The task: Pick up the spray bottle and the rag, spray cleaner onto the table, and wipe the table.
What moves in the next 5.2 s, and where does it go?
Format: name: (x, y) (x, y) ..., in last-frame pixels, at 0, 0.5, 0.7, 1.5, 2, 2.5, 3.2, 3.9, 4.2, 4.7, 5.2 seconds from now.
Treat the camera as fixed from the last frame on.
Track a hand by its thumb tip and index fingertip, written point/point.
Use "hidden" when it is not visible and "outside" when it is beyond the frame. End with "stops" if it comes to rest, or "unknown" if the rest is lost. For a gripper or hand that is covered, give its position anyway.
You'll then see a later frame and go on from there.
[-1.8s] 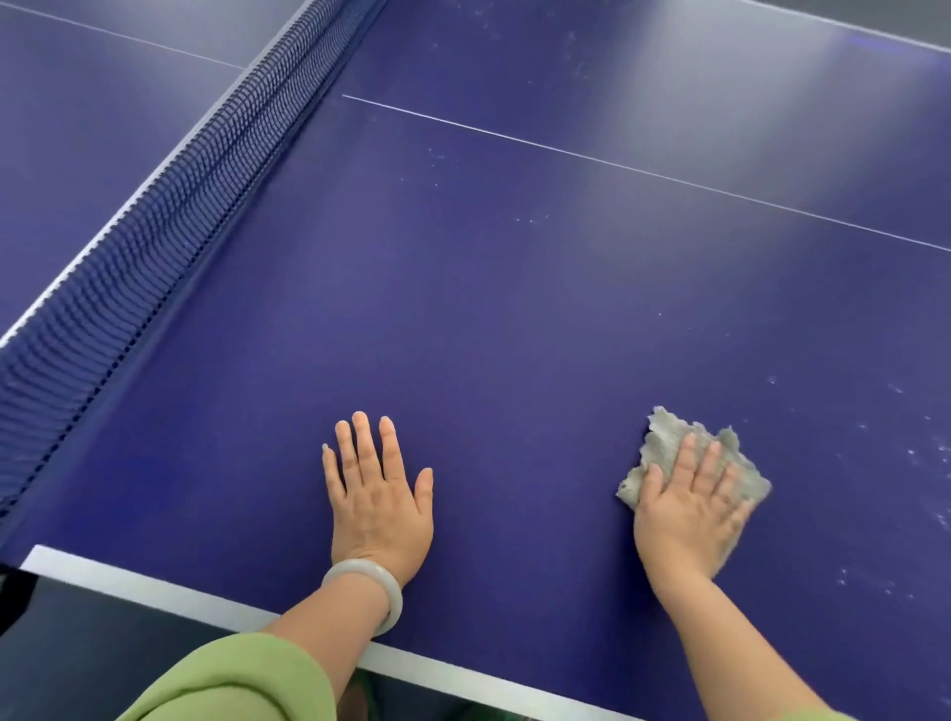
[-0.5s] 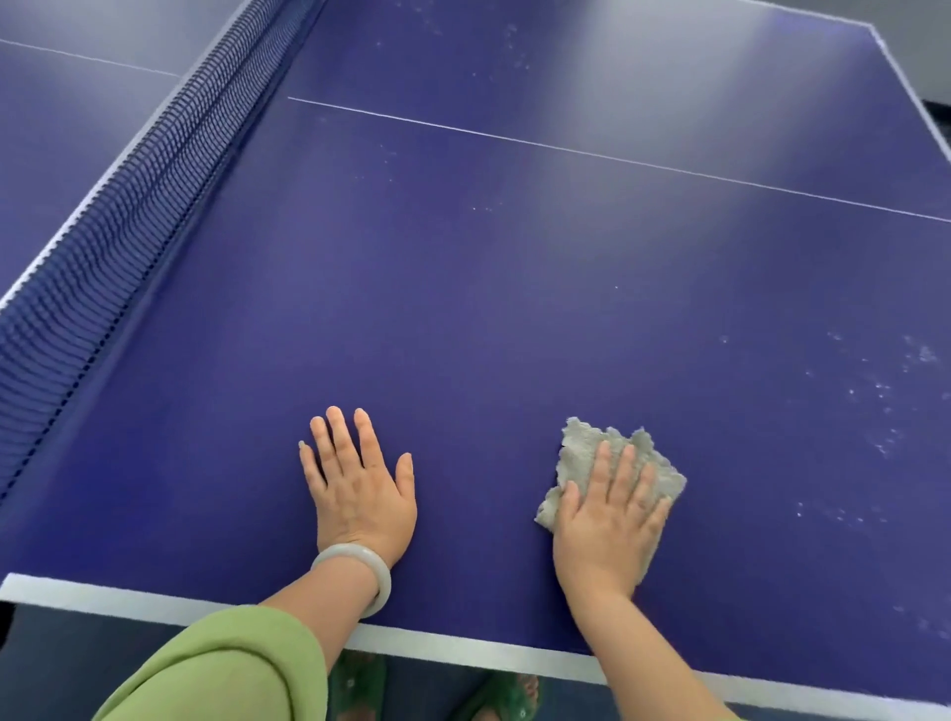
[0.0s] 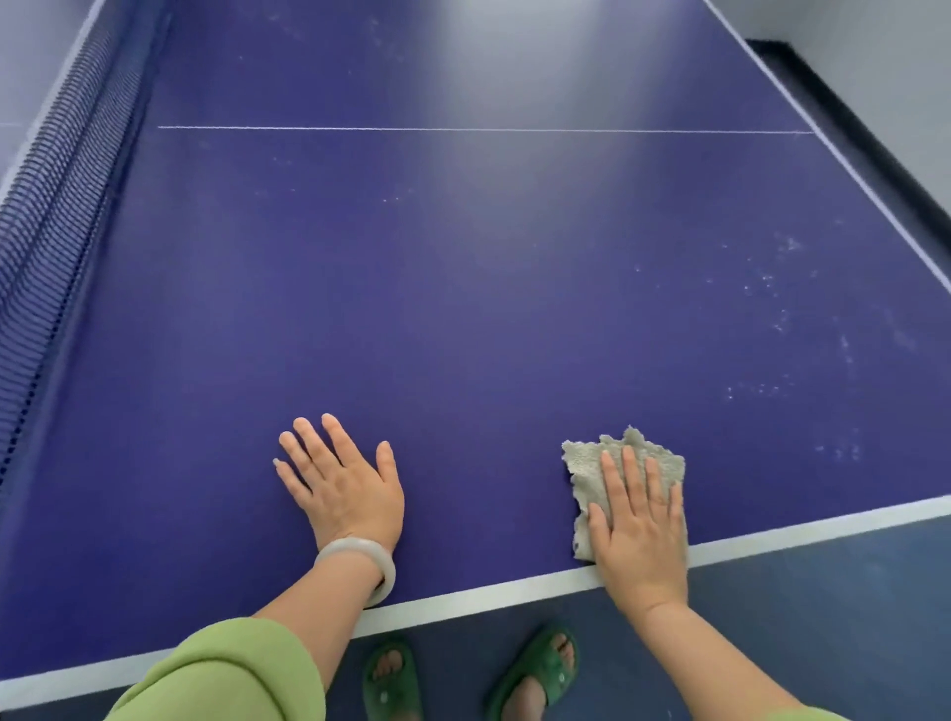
gray rag: (626, 498) (617, 514) (707, 515) (754, 448) (773, 391) (783, 363) (654, 395) (713, 488) (783, 487) (788, 495) (861, 428)
left hand: (379, 451)/(322, 425) (532, 428)/(502, 385) (573, 412)/(519, 386) (577, 425)/(519, 397) (572, 426)/(515, 405) (573, 426)/(515, 405) (572, 423)/(517, 404) (567, 428)/(518, 398) (578, 425)/(523, 397) (727, 409)/(691, 369) (734, 410)/(684, 375)
right hand: (599, 509)/(612, 465) (588, 536)/(596, 477) (685, 535)/(684, 480) (723, 453)/(740, 408) (746, 386)/(769, 359) (755, 360)/(777, 338) (621, 400)/(638, 363) (691, 500)/(688, 461) (747, 484)/(764, 458) (755, 510)/(761, 460) (826, 421)/(847, 390)

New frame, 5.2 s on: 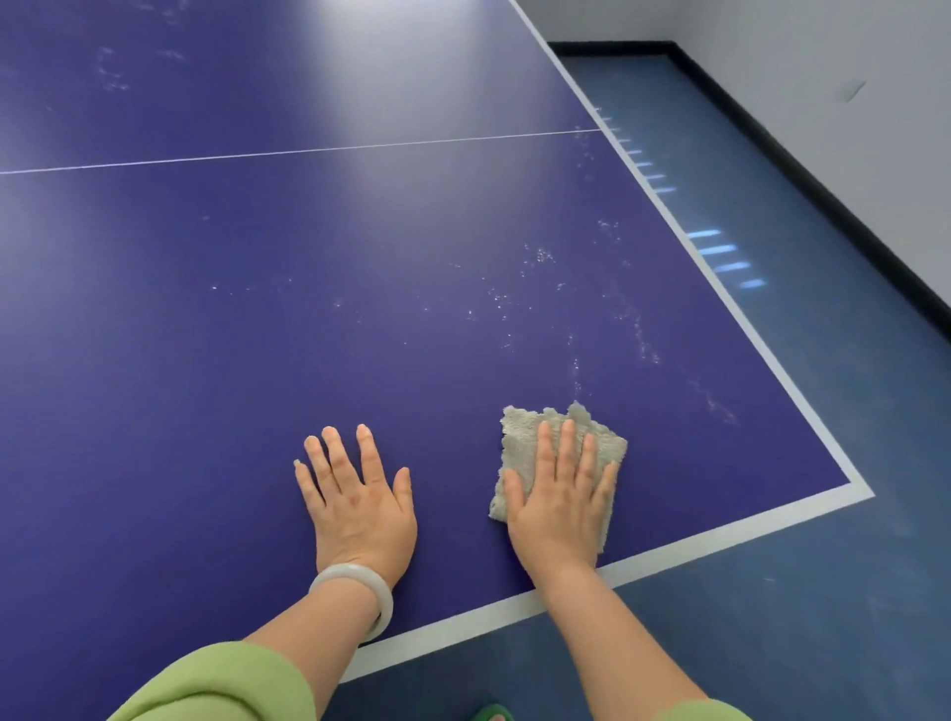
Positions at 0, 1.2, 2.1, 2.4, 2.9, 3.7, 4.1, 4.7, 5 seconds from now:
gray rag: (559, 473) (503, 459) (619, 419) (624, 421) (675, 366) (750, 364) (638, 278) (620, 261) (590, 274)
left hand: (398, 470)/(354, 430) (398, 472)/(355, 439) (451, 448)/(428, 411) (522, 413)/(474, 389) (516, 412)/(469, 387) (519, 409)/(469, 391) (524, 396)/(470, 392) stops
right hand: (515, 469)/(554, 425) (469, 479)/(484, 425) (584, 426)/(606, 387) (600, 442)/(604, 393) (643, 373)/(656, 338) (731, 374)/(719, 348) (609, 281)/(618, 250) (594, 262)/(605, 236) (578, 284)/(569, 252)

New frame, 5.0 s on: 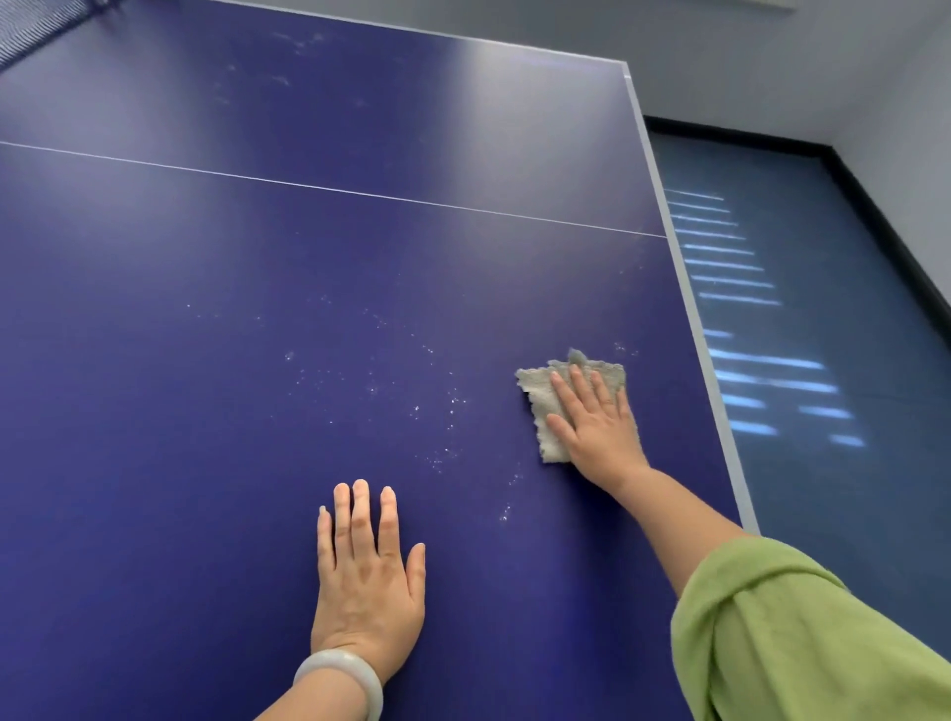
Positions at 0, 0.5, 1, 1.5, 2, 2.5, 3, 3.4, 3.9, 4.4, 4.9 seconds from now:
gray rag: (574, 406) (553, 451) (617, 544) (614, 521) (572, 476) (459, 398) (398, 396) (394, 445) (435, 338) (484, 413) (557, 454)
left hand: (415, 532)/(378, 506) (417, 533)/(379, 507) (415, 548)/(380, 506) (416, 549)/(382, 505) (352, 519)/(328, 480) (274, 488)/(228, 468) (274, 487)/(229, 468) (274, 488)/(230, 468) (276, 490)/(233, 469) (275, 490)/(236, 470) (290, 465)/(255, 430)
right hand: (554, 414)/(560, 372) (523, 444)/(543, 403) (580, 535)/(610, 500) (576, 515)/(611, 478) (535, 475)/(569, 433) (426, 409)/(446, 364) (366, 411)/(376, 364) (358, 468)/(351, 430) (399, 342)/(421, 311) (448, 411)/(479, 375) (524, 458)/(548, 418)

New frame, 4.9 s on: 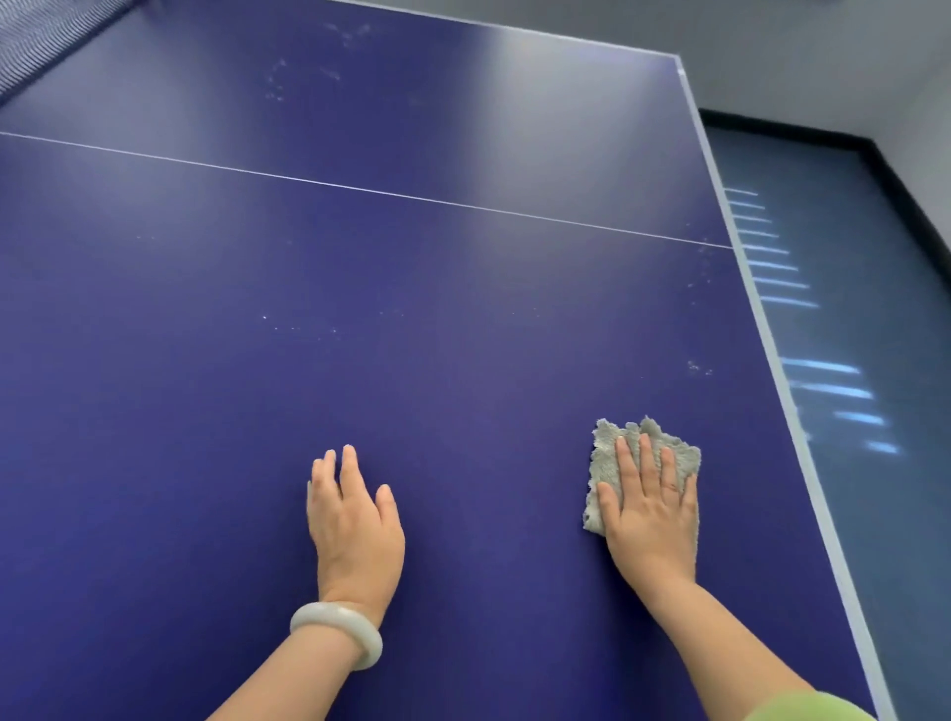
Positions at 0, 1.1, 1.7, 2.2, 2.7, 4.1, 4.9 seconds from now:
gray rag: (642, 480) (741, 360) (688, 276) (691, 265) (540, 294) (739, 357) (696, 491)
left hand: (382, 488)/(345, 452) (560, 389)/(505, 371) (555, 394)/(501, 383) (556, 392)/(502, 381) (555, 393)/(501, 384) (553, 392)/(504, 371) (543, 494)/(499, 451)
right hand: (610, 484)/(628, 442) (708, 357)/(732, 327) (656, 274)/(677, 249) (660, 264)/(680, 244) (516, 307)/(510, 271) (702, 359)/(718, 328) (661, 511)/(662, 452)

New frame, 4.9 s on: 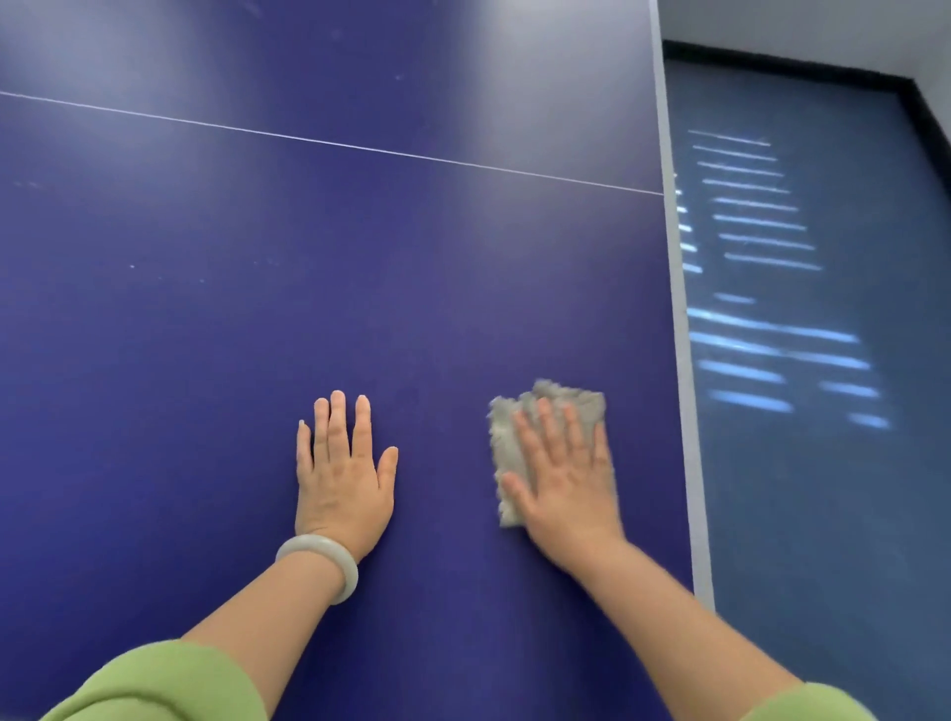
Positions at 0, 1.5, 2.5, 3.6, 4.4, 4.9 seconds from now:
gray rag: (550, 452) (435, 479) (379, 321) (397, 174) (304, 229) (383, 260)
left hand: (387, 450)/(352, 405) (172, 405)/(150, 367) (141, 356)/(107, 343) stops
right hand: (507, 471)/(524, 410) (388, 474)/(429, 440) (340, 328)/(376, 294) (358, 170)/(394, 155) (268, 229)/(289, 195) (348, 260)/(377, 226)

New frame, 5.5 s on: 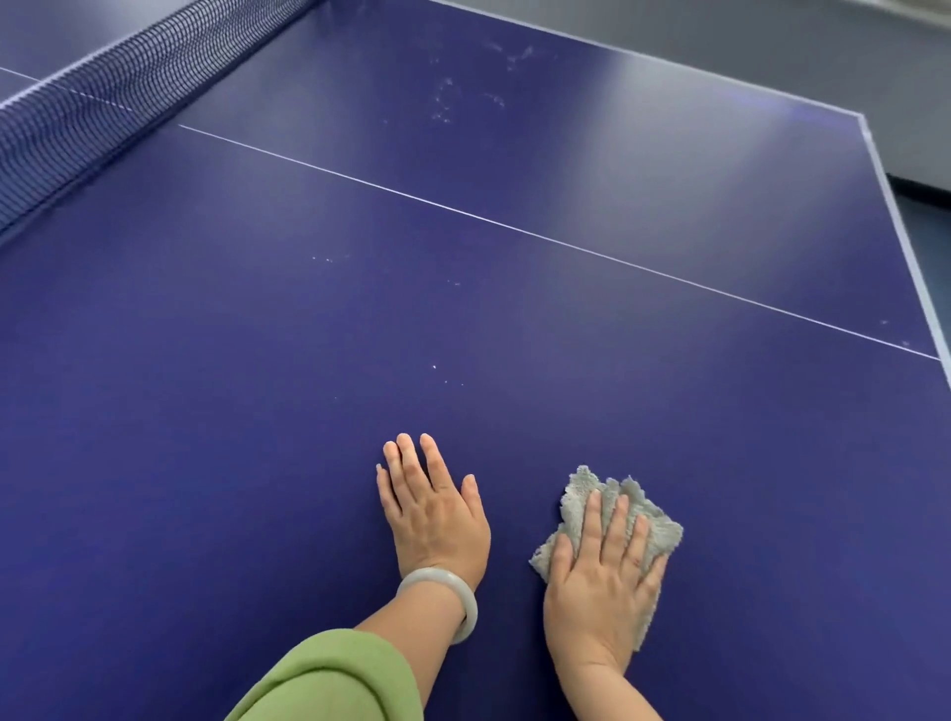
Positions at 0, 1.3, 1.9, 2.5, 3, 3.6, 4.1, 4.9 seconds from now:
gray rag: (609, 547) (522, 475) (486, 394) (527, 318) (378, 234) (439, 283) (522, 339) (395, 379)
left hand: (467, 483)/(423, 451) (278, 470)/(239, 445) (278, 463)/(241, 451) (275, 394)/(239, 380) (266, 382)/(238, 379) (273, 392)/(236, 377) (275, 396)/(241, 382) (185, 446)/(172, 410)
right hand: (572, 534)/(599, 504) (489, 490)/(509, 441) (456, 399)/(480, 360) (496, 322)/(519, 293) (346, 237)/(356, 215) (408, 280)/(430, 251) (491, 333)/(521, 308) (363, 375)/(397, 342)

